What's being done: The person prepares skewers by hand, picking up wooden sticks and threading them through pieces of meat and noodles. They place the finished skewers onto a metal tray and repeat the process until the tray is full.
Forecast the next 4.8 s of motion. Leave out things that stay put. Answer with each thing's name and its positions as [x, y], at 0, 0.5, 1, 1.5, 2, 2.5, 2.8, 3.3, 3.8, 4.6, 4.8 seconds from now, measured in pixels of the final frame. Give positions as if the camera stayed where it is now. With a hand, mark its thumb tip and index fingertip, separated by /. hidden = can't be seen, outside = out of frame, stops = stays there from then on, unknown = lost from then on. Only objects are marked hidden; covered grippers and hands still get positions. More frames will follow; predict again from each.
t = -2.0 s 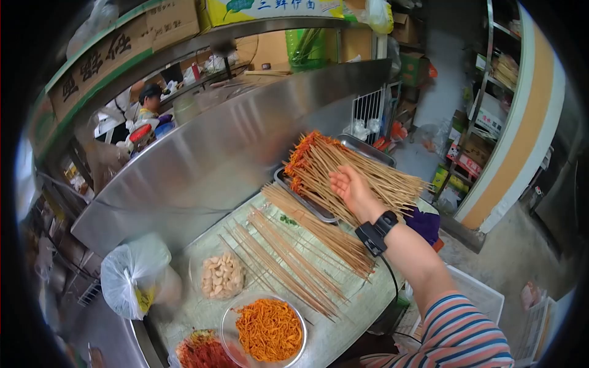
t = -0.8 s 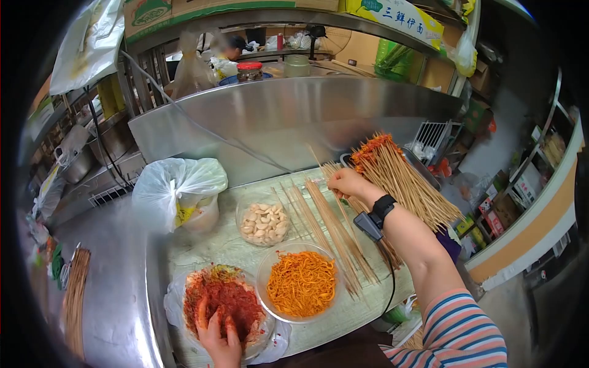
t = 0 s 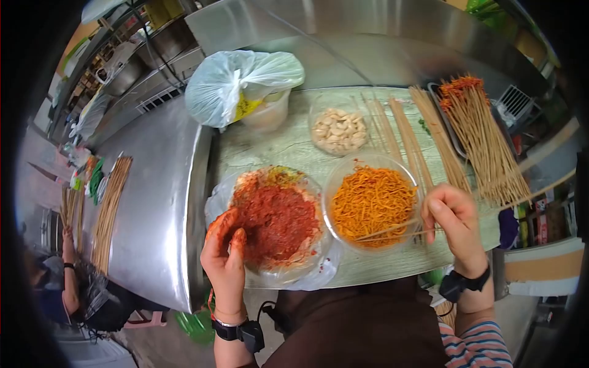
pair of wooden skewers: [451, 214] [436, 219] [439, 219] [442, 222] [442, 222] [476, 211] [481, 217] [473, 197] [485, 205] [494, 197] [511, 196]
piece of red marinated meat: hidden hidden hidden hidden [243, 200] [268, 220] [286, 229] [283, 235] [295, 232] [292, 229] [286, 226]
left hand: [240, 234]/[235, 217] [246, 225]/[245, 217] [271, 199]/[265, 196] [239, 215]/[238, 211] [247, 217]/[248, 207] [272, 220]/[274, 211] [292, 227]/[294, 219] [286, 233]/[293, 226] [289, 232]/[297, 221] [290, 229]/[294, 218] [284, 228]/[285, 214]
right hand: [438, 199]/[431, 209] [438, 201]/[420, 212] [428, 202]/[413, 211] [428, 204]/[413, 213] [429, 204]/[413, 212] [465, 195]/[448, 204] [438, 200]/[425, 209] [458, 176]/[433, 193] [446, 184]/[426, 194] [468, 173]/[447, 190] [519, 169]/[492, 191]

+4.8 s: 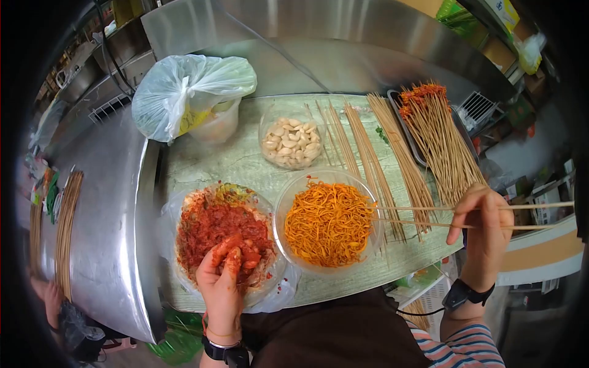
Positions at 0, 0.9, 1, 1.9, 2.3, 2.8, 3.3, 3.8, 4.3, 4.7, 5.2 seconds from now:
pair of wooden skewers: [483, 217] [411, 228] [411, 228] [418, 212] [442, 234] [472, 228] [472, 215] [474, 209] [485, 248] [471, 240] [469, 226]
piece of red marinated meat: [237, 252] [240, 252] [241, 252] [241, 251] [240, 254] [239, 257] [238, 256] [257, 259] [319, 248] [310, 252] [309, 254]
small clump of orange noodles: hidden hidden hidden hidden hidden hidden hidden [358, 213] [376, 242] [338, 251] [321, 247]
left hand: [235, 254]/[236, 239] [239, 256]/[238, 242] [239, 255]/[238, 242] [238, 256]/[238, 241] [238, 256]/[239, 242] [234, 254]/[239, 244] [234, 251]/[236, 241] [244, 257]/[253, 246] [309, 233]/[324, 222] [324, 256]/[318, 229] [308, 248]/[306, 232]
right hand: [493, 190]/[462, 212] [371, 213]/[356, 224] [370, 213]/[356, 223] [394, 197]/[372, 216] [455, 209]/[427, 239] [464, 208]/[438, 222] [448, 195]/[422, 210] [461, 189]/[436, 203] [480, 230]/[452, 243] [460, 227]/[431, 241] [461, 213]/[437, 221]

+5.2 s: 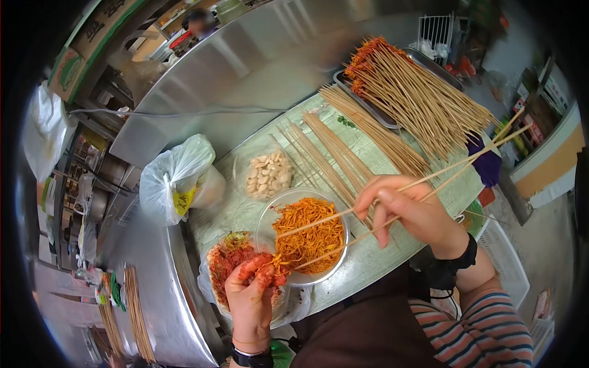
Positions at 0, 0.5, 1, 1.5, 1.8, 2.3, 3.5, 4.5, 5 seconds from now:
pair of wooden skewers: [410, 196] [380, 190] [384, 205] [368, 195] [372, 203] [369, 195] [353, 257] [392, 304] [420, 124]
piece of red marinated meat: [271, 272] [272, 268] [274, 268] [272, 271] [272, 270] [275, 269] [249, 264] [258, 264] [319, 74]
small clump of orange noodles: [281, 264] [286, 267] [274, 261] [271, 264] [282, 263] [275, 266] [251, 254] [260, 254] [323, 69]
left hand: [267, 268]/[265, 256] [273, 262]/[273, 251] [280, 268]/[272, 253] [280, 270]/[277, 257] [273, 269]/[270, 257] [279, 268]/[274, 254] [252, 263]/[250, 247] [252, 263]/[247, 250] [201, 286]/[195, 266]
right hand: [384, 190]/[364, 208] [374, 172]/[360, 199] [378, 183]/[360, 210] [373, 164]/[355, 192] [384, 164]/[369, 193] [369, 166]/[355, 194] [376, 242]/[359, 254] [307, 296]/[298, 284] [423, 122]/[406, 115]

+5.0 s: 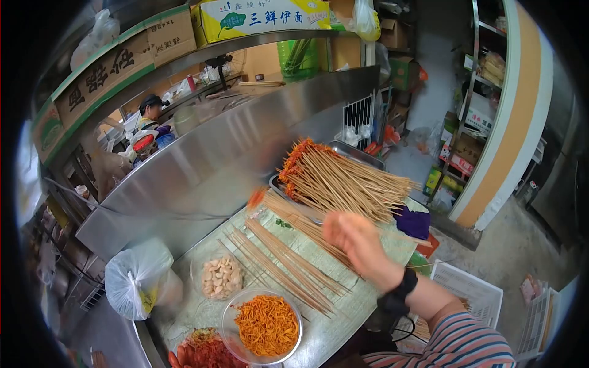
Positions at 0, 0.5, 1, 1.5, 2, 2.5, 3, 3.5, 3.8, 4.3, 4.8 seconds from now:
pair of wooden skewers: hidden hidden [299, 255] [282, 237] [258, 258] [282, 311] [288, 316] [289, 316] [293, 315] [296, 313] [308, 291]
piece of red marinated meat: hidden hidden hidden hidden hidden hidden hidden hidden [191, 356] outside [213, 367]

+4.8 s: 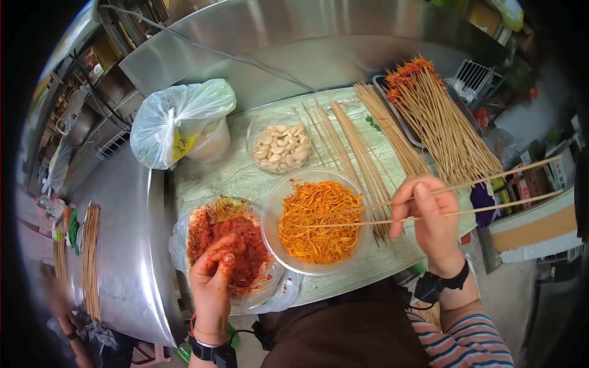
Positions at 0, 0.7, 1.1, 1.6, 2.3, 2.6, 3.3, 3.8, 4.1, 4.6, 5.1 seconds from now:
pair of wooden skewers: [433, 204] [446, 190] [462, 181] [453, 188] [439, 164] [451, 159] [425, 273] [414, 210] [410, 207] [408, 212] [401, 214]
piece of red marinated meat: [230, 255] [243, 262] [252, 259] [256, 268] [261, 259] [271, 251] [286, 242] [286, 253] [287, 256] stops
small clump of orange noodles: hidden hidden hidden [313, 218] [309, 193] [311, 182] [288, 249] [288, 244] [293, 249] [300, 250] [292, 254]
left hand: [229, 255]/[231, 252] [240, 259]/[246, 254] [246, 256]/[256, 248] [248, 262]/[259, 257] [243, 254]/[260, 239] [247, 245]/[271, 229] [243, 238]/[283, 220] [273, 249]/[285, 231] [291, 258]/[286, 235] stops
right hand: [416, 188]/[395, 200] [402, 175]/[379, 195] [458, 152]/[428, 175] [398, 176]/[377, 190] [447, 138]/[422, 155] [471, 131]/[448, 147] [421, 269]/[388, 272] [426, 185]/[400, 205] [424, 180]/[399, 201] [429, 182]/[407, 202] [420, 181]/[401, 200]

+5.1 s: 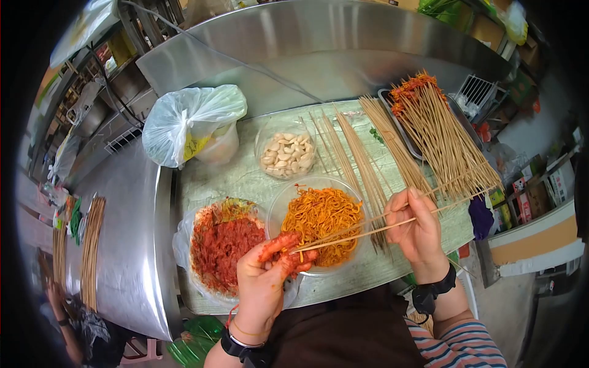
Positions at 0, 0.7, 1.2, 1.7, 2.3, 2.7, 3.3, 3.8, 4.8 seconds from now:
pair of wooden skewers: [398, 219] [407, 208] [415, 198] [410, 200] [391, 259] [396, 233] [388, 234] [370, 299] [298, 313]
piece of red marinated meat: [290, 257] [297, 259] [301, 259] [293, 251] [272, 235] [270, 242] [271, 238] [272, 235] [211, 254]
small clump of orange noodles: [294, 252] [306, 252] [307, 249] [299, 239] [272, 220] [271, 226] [278, 223] [276, 222] [206, 245]
left hand: [291, 254]/[292, 238] [296, 258]/[297, 242] [293, 255]/[299, 240] [291, 249]/[294, 237] [265, 238]/[269, 224] [263, 240]/[268, 225] [270, 235]/[269, 218] [269, 238]/[270, 220] [226, 240]/[229, 223]
right hand: [417, 188]/[398, 206] [428, 175]/[406, 197] [421, 167]/[402, 194] [428, 170]/[407, 195] [423, 261]/[390, 257] [429, 213]/[400, 225] [420, 214]/[395, 226] [365, 331]/[361, 303] [298, 316]/[289, 308]

